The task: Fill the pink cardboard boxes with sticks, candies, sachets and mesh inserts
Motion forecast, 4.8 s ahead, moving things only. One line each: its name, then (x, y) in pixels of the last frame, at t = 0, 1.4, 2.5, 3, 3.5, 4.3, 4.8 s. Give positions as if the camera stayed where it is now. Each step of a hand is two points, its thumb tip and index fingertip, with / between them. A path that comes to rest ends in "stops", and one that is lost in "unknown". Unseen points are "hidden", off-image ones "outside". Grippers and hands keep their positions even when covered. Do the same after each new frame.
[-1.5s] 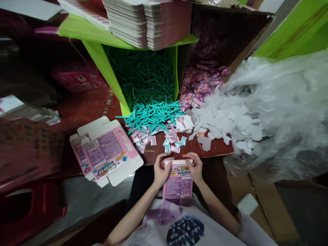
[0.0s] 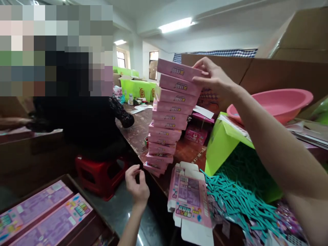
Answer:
pink cardboard box: (180, 71) (180, 70) (178, 68) (180, 68) (181, 67) (173, 63) (180, 64)
tall stack of pink boxes: (167, 125) (170, 121) (168, 118) (167, 118) (169, 115) (165, 112) (169, 114)
left hand: (142, 171)/(139, 167) (162, 176)/(160, 174) (153, 111)/(154, 103) unknown
right hand: (208, 83)/(206, 89) (202, 66)/(195, 70) (167, 133)/(186, 120) (187, 128)/(186, 120) (167, 150)/(181, 133) (168, 147)/(178, 131) (173, 141)/(174, 133)

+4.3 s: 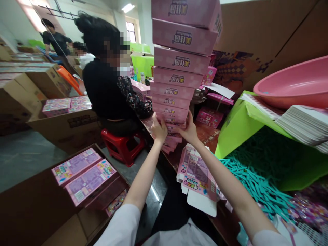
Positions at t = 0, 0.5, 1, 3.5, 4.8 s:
pink cardboard box: (184, 11) (194, 12) (198, 10) hidden hidden
tall stack of pink boxes: (174, 89) (179, 91) (182, 89) (171, 92) (166, 88)
left hand: (161, 118)/(156, 111) (163, 119)/(157, 113) (158, 125)/(153, 116) (166, 148)/(161, 138) (169, 151)/(155, 137)
right hand: (176, 127)/(189, 110) (182, 120)/(183, 113) (176, 128)/(186, 113) (172, 136)/(178, 130) (172, 137)/(176, 132)

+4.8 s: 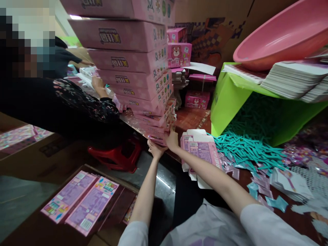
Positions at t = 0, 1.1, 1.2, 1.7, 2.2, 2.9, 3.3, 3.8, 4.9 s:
tall stack of pink boxes: (141, 81) (137, 78) (138, 79) (146, 89) stops
large open brown carton: (77, 219) (77, 219) (77, 219) outside outside (103, 234) (137, 175) stops
pink cardboard box: (201, 154) (201, 154) (201, 154) (201, 154) (201, 154) (201, 154) (207, 155) (224, 173) (244, 229)
pile of flat pink box blanks: (199, 157) (199, 157) (199, 157) (199, 157) (199, 157) (199, 157) (200, 155) (208, 153) (199, 152)
left hand: (167, 146)/(148, 138) (163, 142)/(145, 131) (160, 145)/(146, 133) (135, 236)/(130, 235) (163, 215)/(163, 213) (170, 217)/(167, 212) (205, 150)/(191, 139) (219, 163)/(212, 156) (232, 193)/(232, 199)
right hand: (165, 132)/(167, 126) (163, 124)/(161, 126) (164, 129)/(162, 129) (142, 191)/(142, 190) (166, 177)/(166, 176) (173, 183)/(170, 180) (226, 181)/(221, 177) (275, 196)/(266, 184) (265, 215)/(268, 197)

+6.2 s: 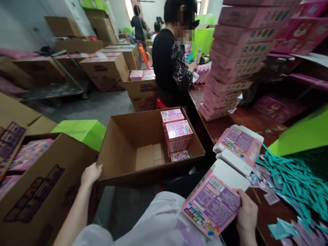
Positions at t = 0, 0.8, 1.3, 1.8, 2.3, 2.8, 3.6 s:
large open brown carton: (150, 146) (250, 154) stops
pink cardboard box: (214, 200) (223, 208) outside (240, 237) outside (227, 223) (241, 240)
pile of flat pink box blanks: (240, 147) (240, 147) (240, 147) (240, 147) (240, 147) (240, 147) (246, 144)
white folded leaflet with pink print: hidden hidden hidden hidden hidden outside (285, 236)
left hand: (103, 166)/(100, 168) (223, 175)/(227, 164) (284, 235)/(294, 225) (265, 217)/(263, 213) (271, 213)/(265, 213) outside (226, 155)/(240, 157)
right hand: (236, 191)/(231, 193) (263, 206)/(249, 211) outside outside outside outside outside

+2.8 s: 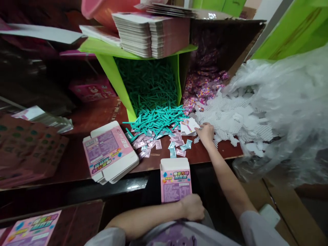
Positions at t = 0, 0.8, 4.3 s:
pink cardboard box: (176, 184) (176, 192) (175, 199)
pile of flat pink box blanks: (110, 152) (111, 151) (101, 153)
white folded leaflet with pink print: (191, 126) (175, 162) hidden
left hand: (199, 216)/(195, 215) (115, 177)/(123, 162) (165, 163)/(167, 162)
right hand: (197, 127)/(199, 126) (182, 156)/(182, 156) (243, 81)/(232, 89)

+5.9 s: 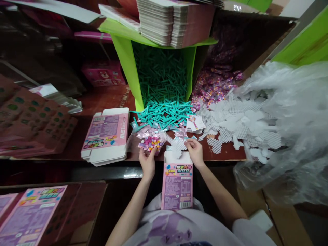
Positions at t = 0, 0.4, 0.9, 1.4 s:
clear bag of colourful candies: (150, 142) (178, 147) hidden hidden
left hand: (155, 146)/(149, 143) (173, 149)/(171, 143) (172, 179)/(164, 172) (173, 197)/(163, 184)
right hand: (187, 141)/(187, 141) (185, 155)/(185, 148) (182, 168)/(180, 164) (179, 184)/(180, 178)

